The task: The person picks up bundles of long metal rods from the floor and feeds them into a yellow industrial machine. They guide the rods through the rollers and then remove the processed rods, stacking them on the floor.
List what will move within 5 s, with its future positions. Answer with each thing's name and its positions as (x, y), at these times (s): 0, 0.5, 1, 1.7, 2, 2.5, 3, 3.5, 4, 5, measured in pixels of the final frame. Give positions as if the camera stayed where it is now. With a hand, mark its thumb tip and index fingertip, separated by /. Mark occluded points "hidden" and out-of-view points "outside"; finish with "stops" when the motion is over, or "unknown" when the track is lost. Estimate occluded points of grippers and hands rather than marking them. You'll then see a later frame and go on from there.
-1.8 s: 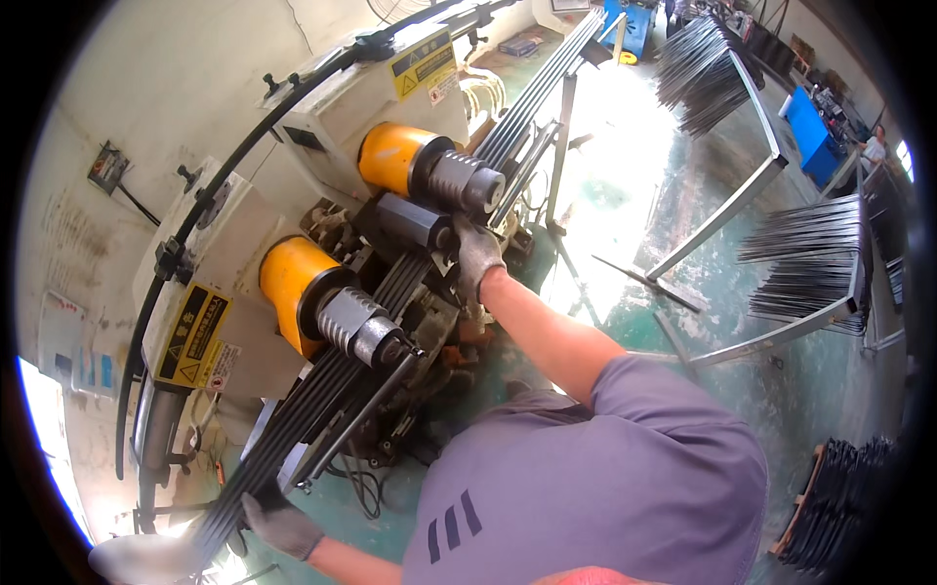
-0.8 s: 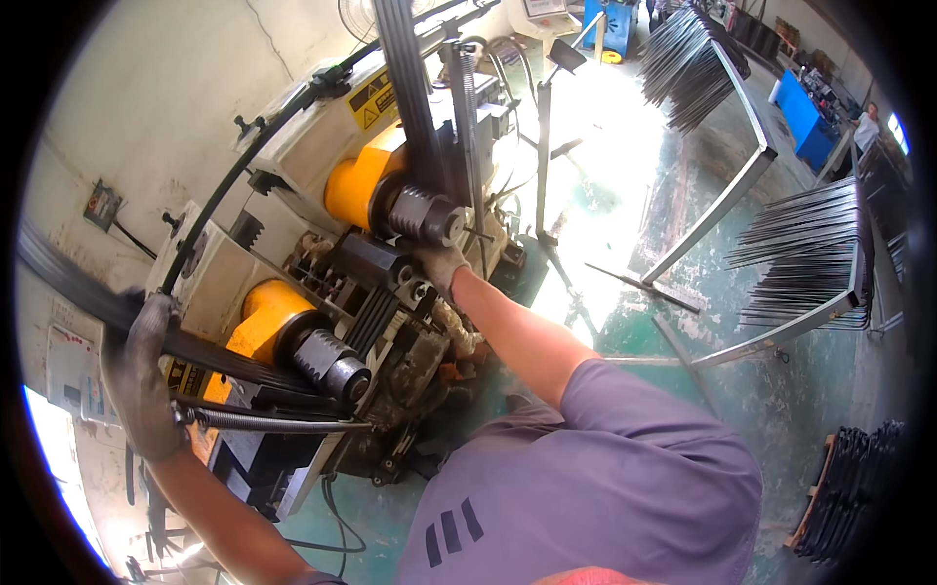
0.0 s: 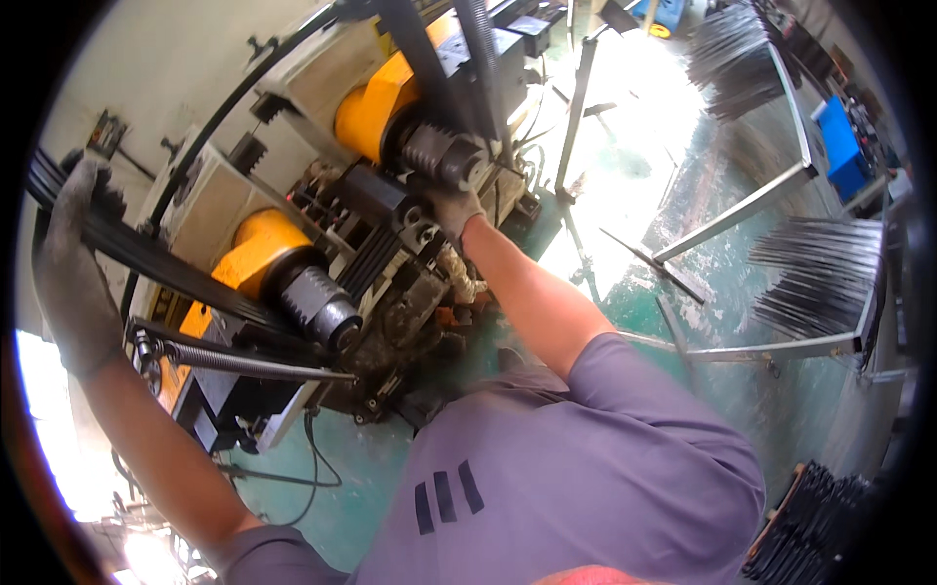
bundle of black metal rods: (375, 256) (376, 255) (374, 255) (379, 259) (380, 261) (394, 258) (726, 385) (855, 405) (881, 294) hidden
left hand: (81, 178)/(96, 164) (89, 193)/(92, 158) (87, 219)/(94, 208) (124, 265)/(119, 241) (118, 272)/(117, 249) (110, 283)/(118, 260) (307, 526)/(320, 502) (681, 411)/(686, 405) (844, 407)/(848, 397) outside
right hand: (418, 203)/(411, 188) (422, 187)/(421, 177) (424, 184)/(424, 174) (436, 208)/(427, 195) (435, 208)/(429, 201) (426, 198)/(421, 191) (721, 319)/(713, 324) (869, 357)/(873, 361) (873, 304)/(873, 308) (550, 482)/(539, 465)

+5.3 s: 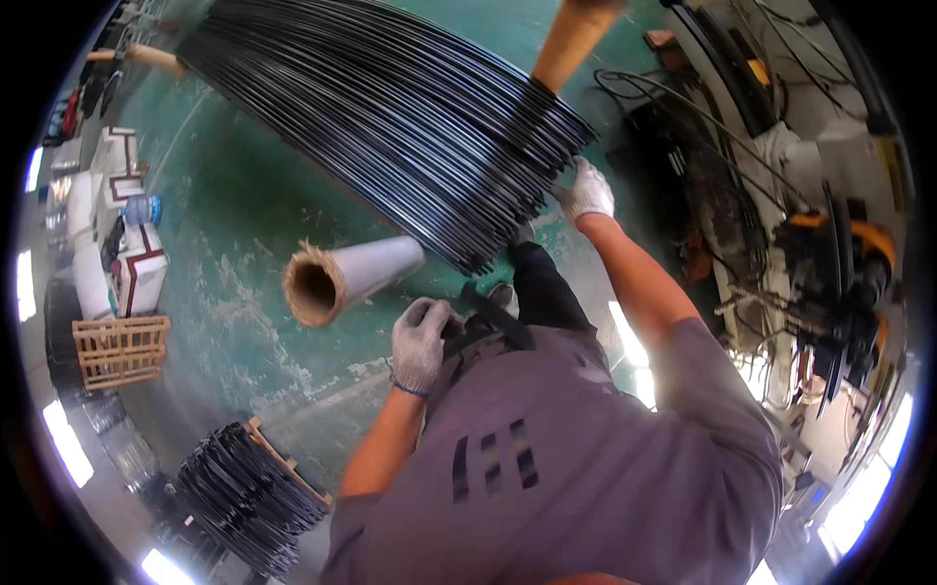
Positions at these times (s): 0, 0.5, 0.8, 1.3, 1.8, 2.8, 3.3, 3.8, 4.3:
bundle of black metal rods: hidden hidden (410, 85) (429, 99) (522, 230) (761, 238) (806, 259) (799, 276) (816, 314)
left hand: (444, 306)/(451, 317) (463, 212)/(474, 225) (470, 219)/(479, 231) (480, 193)/(490, 203) (527, 191)/(535, 202) (817, 100)/(820, 100) (784, 65)/(786, 74) (812, 112)/(816, 126) (807, 107)/(811, 117)
right hand: (558, 188)/(579, 159) (523, 158)/(527, 152) (513, 152)/(525, 149) (566, 211)/(580, 219) (696, 431)/(698, 431) (791, 381)/(792, 373) (841, 334)/(833, 331) (807, 292)/(810, 287) (832, 315)/(829, 313)

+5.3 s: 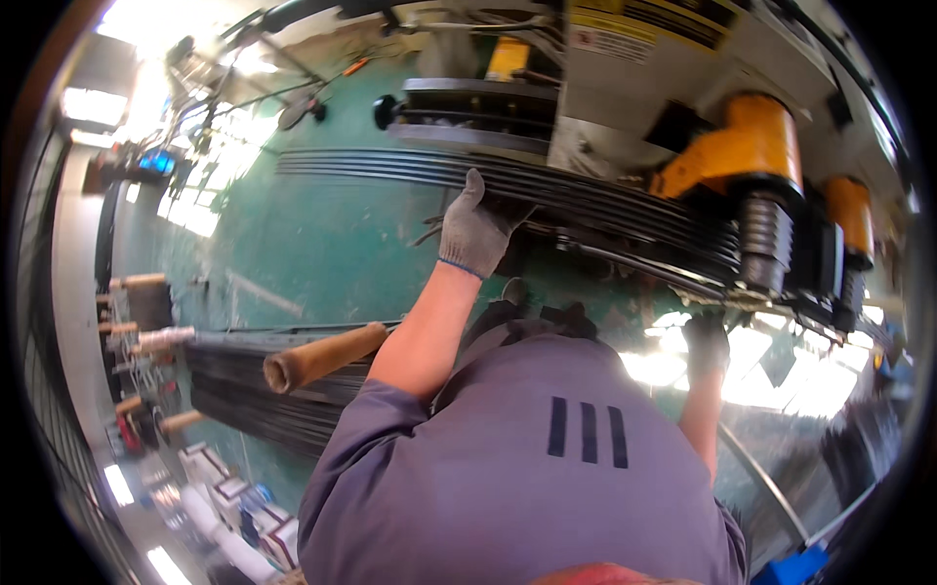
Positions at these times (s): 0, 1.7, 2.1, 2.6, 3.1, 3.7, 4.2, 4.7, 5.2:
bundle of black metal rods: (725, 243) (777, 265) (777, 265) (789, 267) (772, 249) (779, 255) (756, 234) (750, 228) (748, 227)
left hand: (468, 171)/(500, 162) (448, 213)/(469, 205) (500, 180)/(518, 175) (507, 187)/(526, 178) (472, 170)/(500, 141) outside unknown
right hand: (700, 328)/(695, 324) (691, 330)/(687, 336) (707, 316)/(702, 317) (793, 312)/(796, 306) (813, 293)/(801, 279) (818, 275)/(813, 262) (823, 268)/(821, 255) (820, 266)/(813, 251) (812, 262)/(803, 248)

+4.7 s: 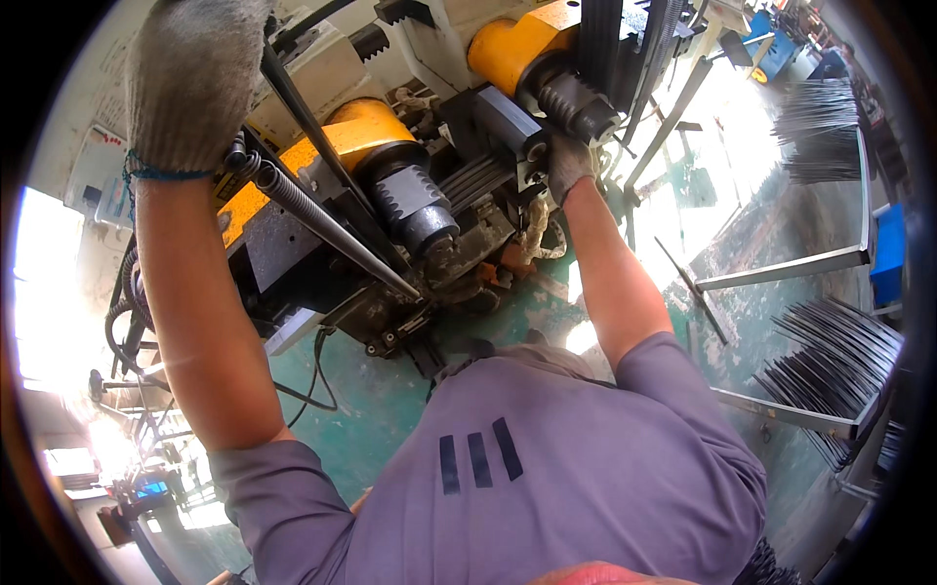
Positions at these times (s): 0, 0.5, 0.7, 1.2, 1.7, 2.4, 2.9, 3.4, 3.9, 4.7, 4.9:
bundle of black metal rods: (476, 180) (479, 178) (476, 180) (449, 186) (477, 197) (473, 201) (482, 197) (727, 406) (826, 464) (872, 401) hidden
left hand: outside outside outside (177, 18)/outside (184, 42)/(200, 49) (138, 80)/(168, 68) (140, 98)/(170, 68) (519, 447)/(530, 407) (721, 433)/(721, 425) (672, 498)/(668, 487) (577, 560)/(571, 554)
right hand: (549, 124)/(536, 122) (551, 127)/(536, 129) (542, 128)/(536, 125) (516, 119)/(509, 118) (533, 142)/(530, 137) (528, 146)/(524, 141) (538, 141)/(533, 133) (760, 373)/(754, 373) (859, 437)/(858, 442) (849, 418)/(853, 418) (753, 420)/(759, 414)

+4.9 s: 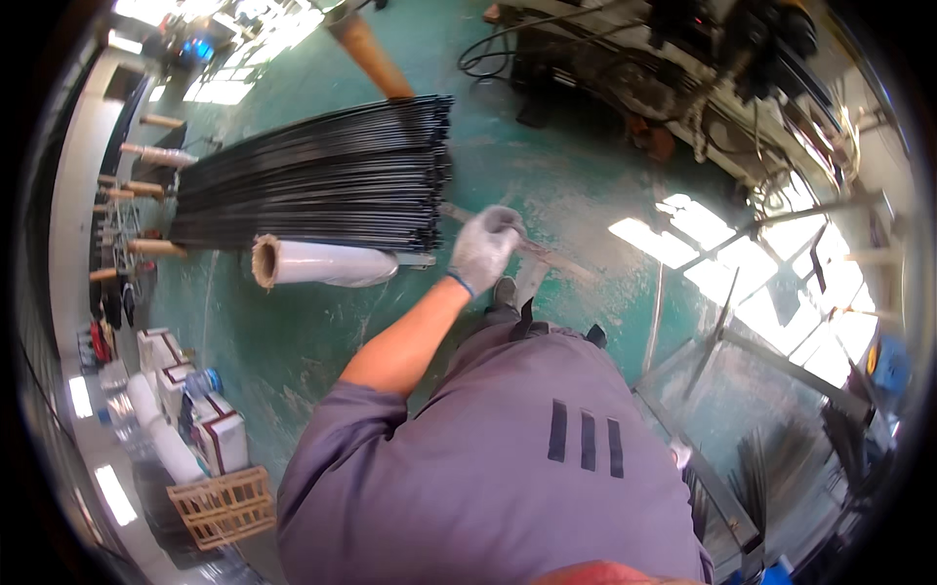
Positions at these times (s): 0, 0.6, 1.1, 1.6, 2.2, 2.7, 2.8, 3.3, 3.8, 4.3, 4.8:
bundle of black metal rods: hidden hidden hidden (303, 165) (342, 152) (426, 164) (425, 149) (596, 56) outside outside (730, 11)
left hand: (513, 235)/(517, 222) (273, 213)/(267, 206) (271, 223)/(266, 215) (271, 225)/(265, 217) (371, 167)/(369, 167) (383, 138)/(390, 137) (386, 116)/(394, 115) outside outside outside outside
right hand: (675, 438)/(679, 444) (447, 156)/(456, 132) (397, 161)/(404, 141) (385, 161)/(398, 161) (487, 159)/(513, 154) (687, 209)/(690, 213) (726, 214)/(726, 215) (708, 125)/(704, 118) (739, 40)/(735, 40) (755, 35)/(751, 38) (739, 18)/(737, 23)

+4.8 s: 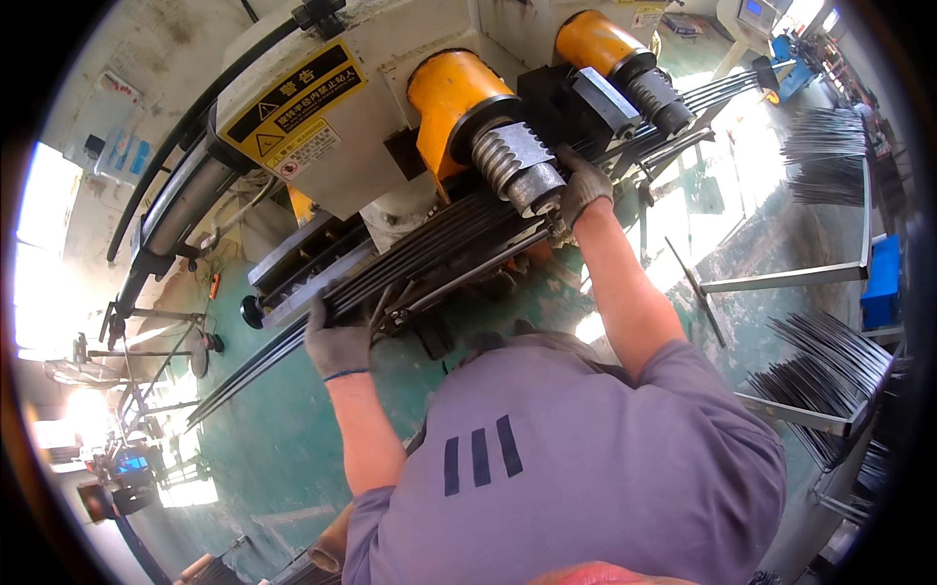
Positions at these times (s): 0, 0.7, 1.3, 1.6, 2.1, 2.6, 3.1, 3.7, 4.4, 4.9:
bundle of black metal rods: (564, 173) (576, 163) (516, 196) (510, 191) (498, 191) (566, 146) (566, 146) (581, 144) (579, 149) (594, 146)
left hand: (317, 300)/(323, 286) (295, 320)/(300, 303) (291, 328)/(303, 303) (211, 415)/(216, 395) (206, 408)/(209, 394) (247, 417)/(260, 397) (385, 329)/(386, 315) (346, 315)/(360, 305) (255, 328)/(263, 299) (121, 200)/(142, 184)
right hand: (563, 147)/(557, 147) (610, 193)/(587, 201) (576, 260)/(578, 254) (616, 317)/(620, 314) (582, 335)/(584, 339) (585, 273)/(586, 282) (584, 247)/(587, 255) (628, 171)/(627, 167) (629, 129)/(611, 129) (619, 113)/(602, 116)

